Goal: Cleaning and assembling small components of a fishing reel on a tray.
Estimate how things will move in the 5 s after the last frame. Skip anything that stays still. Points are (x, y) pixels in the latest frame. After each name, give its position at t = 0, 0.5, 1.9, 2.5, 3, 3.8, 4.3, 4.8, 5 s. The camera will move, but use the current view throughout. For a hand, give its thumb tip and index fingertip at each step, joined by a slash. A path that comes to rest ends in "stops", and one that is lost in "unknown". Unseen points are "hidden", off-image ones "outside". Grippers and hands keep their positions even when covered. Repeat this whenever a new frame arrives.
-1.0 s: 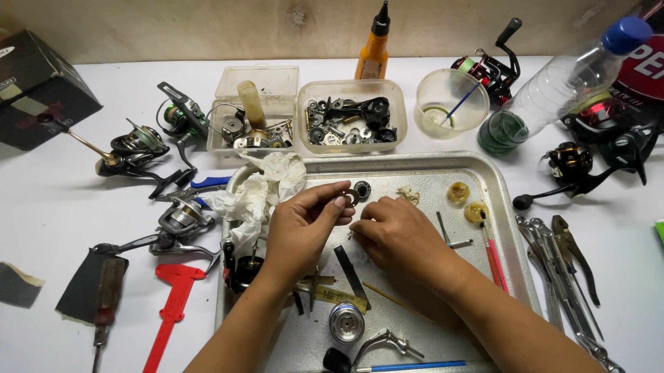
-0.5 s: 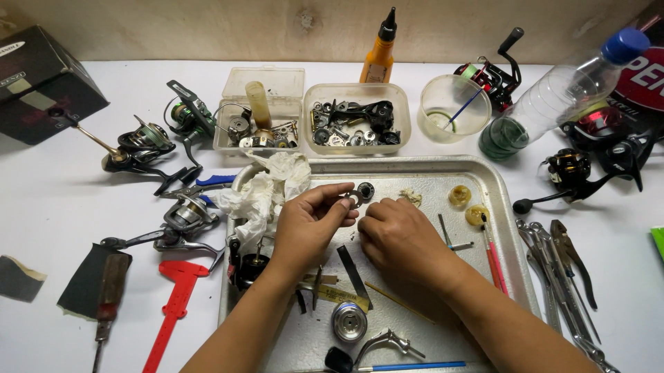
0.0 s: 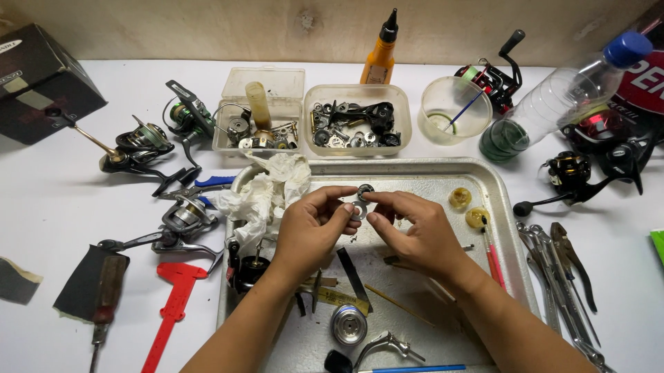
small metal washer: (358, 210) (364, 212) (365, 216) (372, 214) (367, 205) (367, 213) (377, 212) stops
left hand: (349, 206)/(356, 190) (358, 211)/(363, 188) (362, 211)/(368, 188) (363, 210)/(368, 178) (365, 214)/(369, 181) (363, 215)/(367, 180) (366, 216)/(366, 175) stops
right hand: (369, 215)/(361, 198) (375, 213)/(365, 198) (359, 223)/(359, 208) (362, 223)/(366, 198) (363, 226)/(366, 199) (370, 221)/(364, 204) stops

